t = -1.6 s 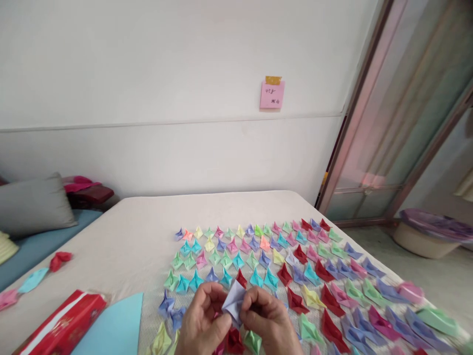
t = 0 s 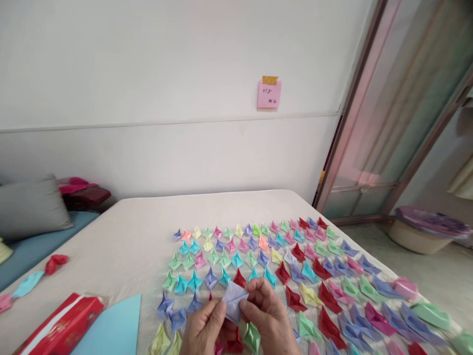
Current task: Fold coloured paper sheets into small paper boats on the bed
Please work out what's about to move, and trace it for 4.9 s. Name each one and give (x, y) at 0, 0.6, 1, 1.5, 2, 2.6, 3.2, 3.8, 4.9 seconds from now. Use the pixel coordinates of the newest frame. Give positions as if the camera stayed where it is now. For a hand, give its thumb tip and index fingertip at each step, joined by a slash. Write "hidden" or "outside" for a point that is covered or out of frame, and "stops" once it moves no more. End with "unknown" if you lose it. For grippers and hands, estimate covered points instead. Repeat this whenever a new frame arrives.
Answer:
lavender folded paper: (234, 300) (234, 299) (228, 303) (233, 304) (233, 302) (226, 294) (241, 291) (230, 304) (237, 317)
left hand: (229, 297)/(236, 316) (234, 305)/(237, 314) (239, 306)/(238, 316) (228, 299)/(230, 314) (238, 306)/(236, 322) (223, 303)/(224, 308) (230, 307)/(229, 295) (231, 305)/(229, 308) (231, 319)/(222, 321)
right hand: (240, 298)/(248, 292) (241, 296)/(248, 292) (233, 304)/(241, 297) (239, 299)/(247, 294) (240, 297)/(248, 294) (237, 305)/(232, 301) (242, 293)/(239, 289) (231, 308)/(233, 305) (237, 313)/(238, 314)

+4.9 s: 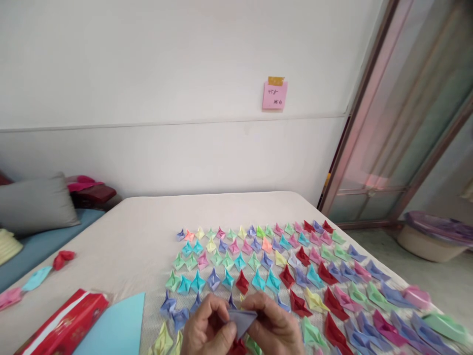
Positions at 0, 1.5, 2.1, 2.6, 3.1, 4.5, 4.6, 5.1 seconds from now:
lavender folded paper: (241, 319) (238, 318) (239, 313) (237, 317) (236, 315) (237, 306) (238, 310) (242, 314)
right hand: (241, 316)/(242, 317) (241, 318)/(241, 326) (241, 314)/(243, 325) (241, 308)/(243, 320) (243, 304)/(246, 320) (246, 311)/(243, 315) stops

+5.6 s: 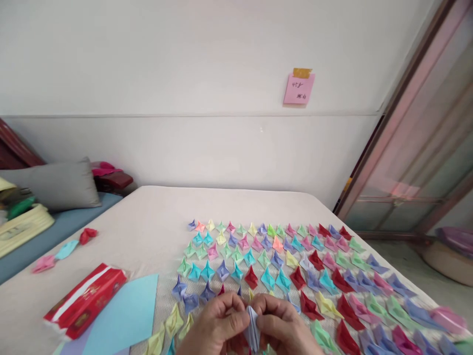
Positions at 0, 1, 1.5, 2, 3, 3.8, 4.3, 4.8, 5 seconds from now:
lavender folded paper: (252, 326) (247, 302) (248, 305) (246, 316) (249, 300) (246, 302) (249, 301) (247, 307) (248, 306)
left hand: (248, 309)/(240, 318) (250, 313)/(251, 301) (246, 304)/(246, 319) (246, 300)/(242, 316) (252, 312)/(250, 315) (242, 305)/(235, 299) (247, 310)/(245, 298) (246, 307)/(242, 310) (248, 307)/(241, 310)
right hand: (253, 320)/(258, 322) (254, 309)/(260, 310) (251, 304)/(253, 316) (243, 309)/(248, 322) (250, 302)/(251, 304) (248, 304)/(246, 304) (251, 305)/(253, 298) (247, 304)/(252, 309) (249, 305)/(254, 309)

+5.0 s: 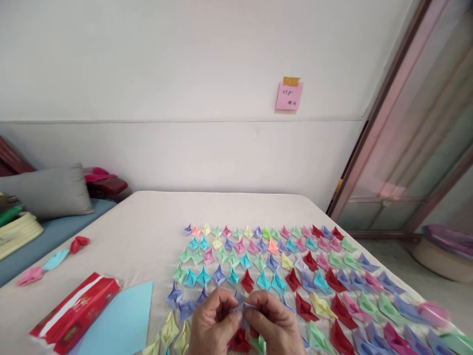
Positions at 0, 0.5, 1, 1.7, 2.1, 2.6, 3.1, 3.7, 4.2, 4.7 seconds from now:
lavender folded paper: (243, 310) (243, 314) (244, 300) (242, 301) (242, 304) (240, 302) (243, 309) (243, 298) (238, 295) (252, 298)
left hand: (243, 310)/(236, 314) (239, 318)/(233, 319) (238, 297)/(233, 294) (243, 304)/(241, 314) (240, 303)/(237, 315) (244, 305)/(238, 320) (243, 300)/(235, 323) (241, 302)/(233, 319) (231, 303)/(233, 306) (237, 307)/(243, 299)
right hand: (243, 308)/(248, 312) (247, 314)/(250, 321) (251, 308)/(247, 318) (248, 303)/(248, 322) (245, 309)/(251, 326) (241, 308)/(254, 326) (239, 311)/(252, 329) (249, 299)/(254, 322) (247, 300)/(249, 297) (256, 298)/(251, 299)

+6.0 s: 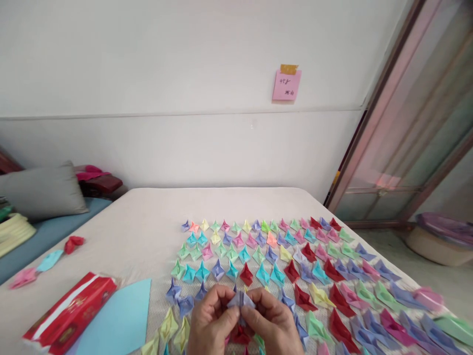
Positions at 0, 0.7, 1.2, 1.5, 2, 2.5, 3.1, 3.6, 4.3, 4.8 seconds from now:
left hand: (243, 304)/(240, 304) (249, 314)/(243, 294) (238, 312)/(236, 289) (231, 314)/(233, 288) (232, 314)/(235, 289) (234, 313)/(237, 291) (240, 311)/(241, 298) (245, 323)/(246, 298) (244, 303)/(243, 304) (241, 304)/(237, 307)

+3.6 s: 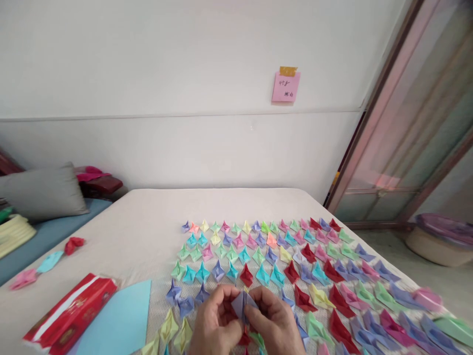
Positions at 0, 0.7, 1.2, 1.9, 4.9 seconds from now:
left hand: (245, 324)/(246, 299) (244, 303)/(244, 305) (242, 304)/(238, 307) (240, 304)/(237, 303) (240, 314)/(236, 310)

